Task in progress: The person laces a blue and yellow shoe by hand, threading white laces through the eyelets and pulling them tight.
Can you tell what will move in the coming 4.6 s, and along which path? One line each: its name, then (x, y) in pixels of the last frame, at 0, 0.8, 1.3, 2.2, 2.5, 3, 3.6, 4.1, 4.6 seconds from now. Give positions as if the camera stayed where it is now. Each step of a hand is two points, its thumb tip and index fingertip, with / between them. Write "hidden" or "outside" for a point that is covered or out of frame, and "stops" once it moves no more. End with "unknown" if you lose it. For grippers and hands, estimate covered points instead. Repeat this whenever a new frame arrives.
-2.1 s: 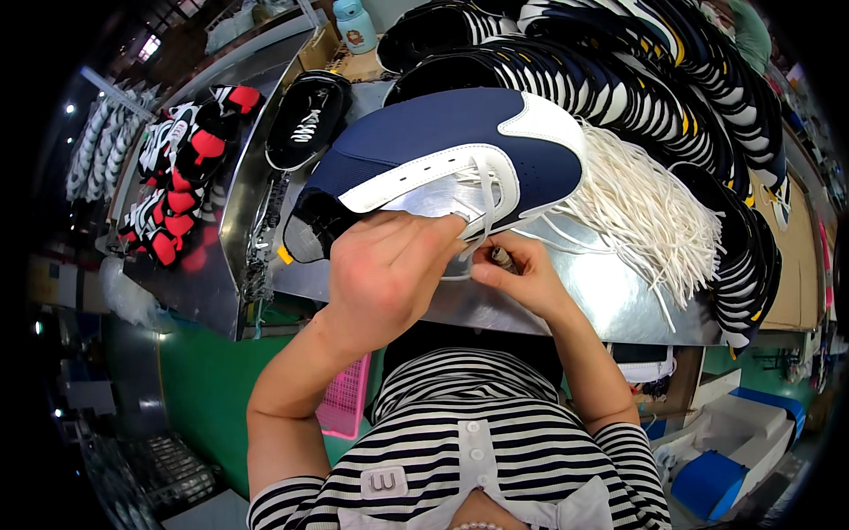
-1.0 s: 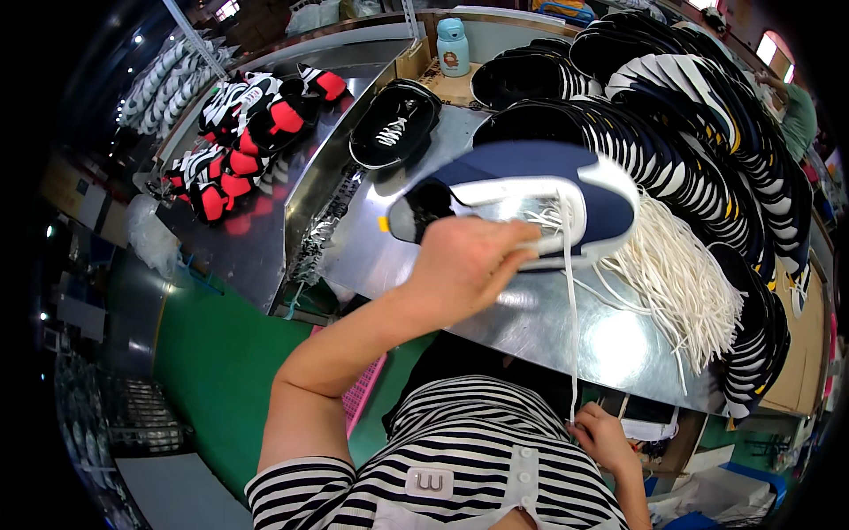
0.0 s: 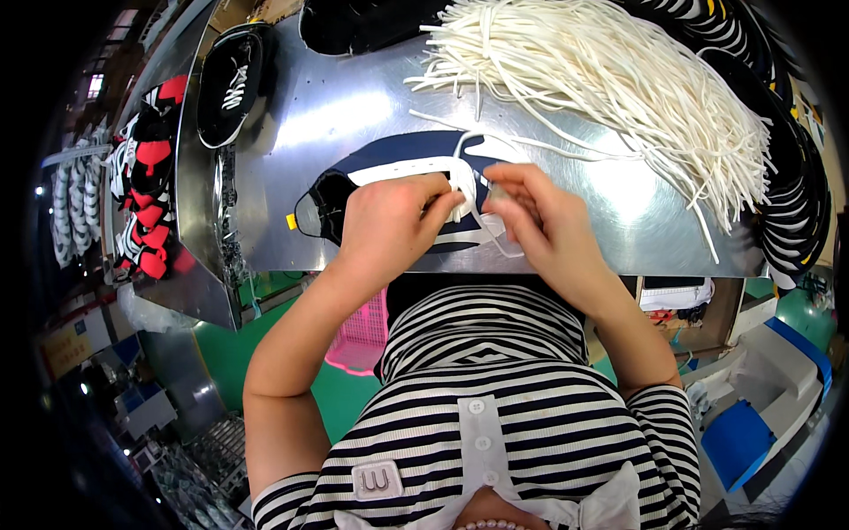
navy and white shoe upper: (422, 179) (418, 187) (401, 183) (412, 179) (411, 186) (423, 180) (461, 165) (449, 163) (450, 177)
white shoelace: (472, 192) (454, 183) (461, 250) (456, 230) (454, 233) (454, 225) (500, 201) (489, 190) (503, 224)
small lacing awl: (495, 191) (516, 167) (529, 153) (526, 163) (530, 168) (545, 170) (600, 156) (518, 166) (509, 190)
left hand: (458, 202)/(445, 197) (447, 231)/(452, 217) (429, 249)/(437, 222) (427, 192)/(434, 192) (423, 210)/(424, 209) (358, 188)/(360, 182) (411, 186)/(406, 179) (429, 194)/(424, 175) (482, 190)/(477, 186)
right hand: (487, 207)/(489, 175) (469, 230)/(471, 206) (498, 179)/(503, 148) (489, 177)/(503, 151) (487, 183)/(504, 156) (505, 188)/(523, 164) (566, 154)/(578, 138) (487, 176)/(485, 154) (494, 205)/(511, 136)

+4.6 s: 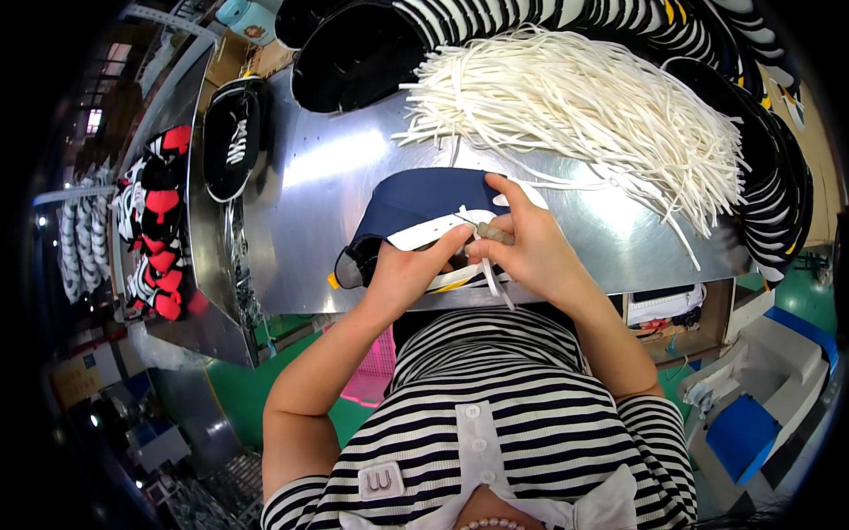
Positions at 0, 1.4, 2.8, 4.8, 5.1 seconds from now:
navy and white shoe upper: (435, 225) (426, 234) (433, 222) (407, 254) (399, 259)
white shoelace: (486, 262) (469, 282) (465, 238) (447, 272) (441, 275)
small lacing awl: (488, 232) hidden (478, 235) (445, 232) (440, 230)
left hand: (464, 234)/(461, 230) (455, 252)/(458, 250) (449, 257)/(428, 246) (439, 281)/(395, 225) (425, 263)/(402, 237)
right hand: (476, 247)/(486, 181) (476, 242)/(478, 215) (477, 252)/(479, 226) (425, 247)/(424, 238) (431, 243)/(429, 232)

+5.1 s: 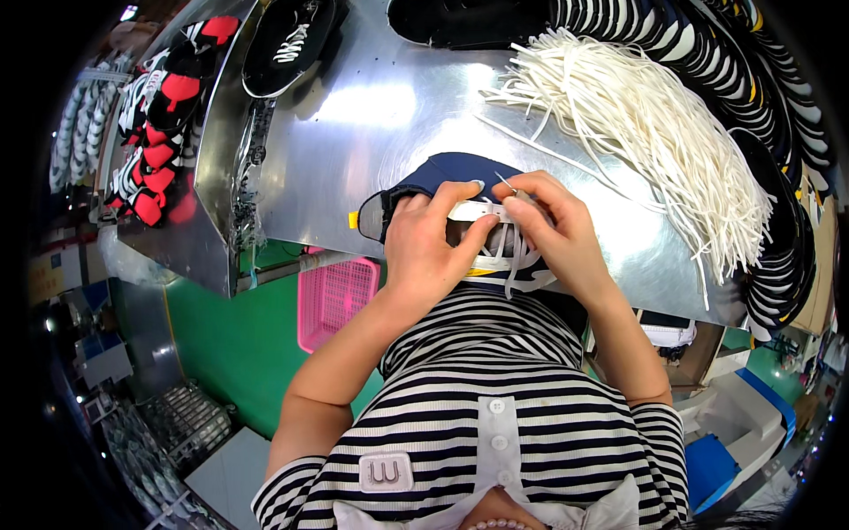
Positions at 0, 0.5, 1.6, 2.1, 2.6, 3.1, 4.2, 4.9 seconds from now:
navy and white shoe upper: (458, 212) (463, 204) (505, 178) (508, 118) (497, 164) (489, 169) (484, 182) (469, 187)
white shoelace: (507, 241) (498, 240) (534, 211) (537, 164) (531, 220) (529, 183) (517, 198) (511, 223)
small lacing awl: (520, 196) (509, 222) (551, 236) (577, 230) (564, 201) (552, 177) hidden (536, 182)
left hand: (484, 224)/(469, 191) (478, 231)/(478, 196) (513, 232)/(507, 209) (515, 192)/(519, 172) (501, 209)/(508, 189) (509, 222)/(502, 197) (492, 236)/(493, 223) (486, 243)/(492, 233)
right hand: (508, 205)/(505, 194) (506, 234)/(511, 213) (533, 247)/(543, 248) (546, 237)/(549, 234) (512, 302)/(510, 292) (536, 178)/(540, 163) (526, 244)/(540, 229) (526, 181)/(517, 163)

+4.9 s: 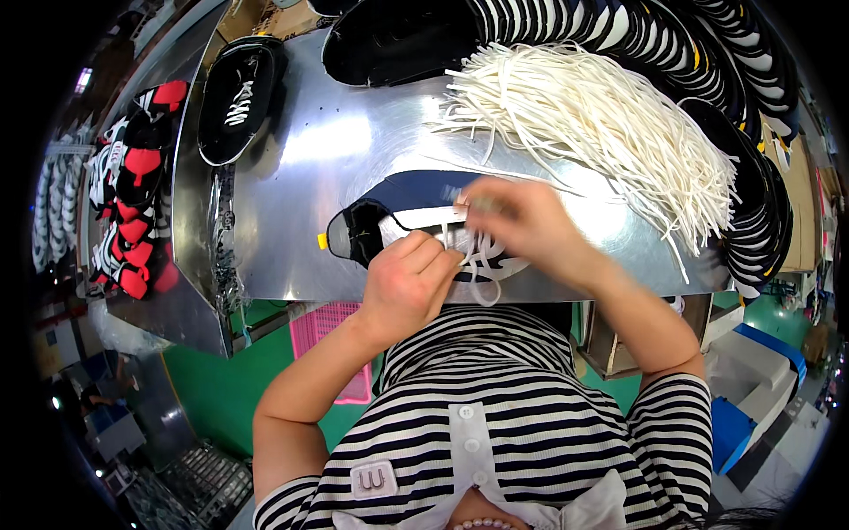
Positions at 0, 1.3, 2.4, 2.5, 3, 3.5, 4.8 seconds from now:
navy and white shoe upper: (427, 219) (421, 230) (425, 225) (426, 226) (448, 219) (443, 230) (445, 228)
white shoelace: (471, 249) (457, 250) (449, 240) (450, 242) (447, 243) (470, 243) (479, 234)
small lacing awl: (488, 204) (485, 235) (485, 212) (494, 210) (495, 243) (495, 273) hidden
left hand: (454, 269)/(457, 259) (442, 235)/(422, 202) (436, 245)/(417, 193) (435, 247)/(418, 195) (437, 212)/(423, 185) (438, 280)/(432, 251) (461, 280)/(461, 254)
right hand: (479, 206)/(467, 189) (474, 242)/(483, 233) (476, 217)/(475, 205) (477, 217)/(477, 201) (450, 333)/(439, 332) (471, 278)/(472, 270) (493, 269)/(496, 264)

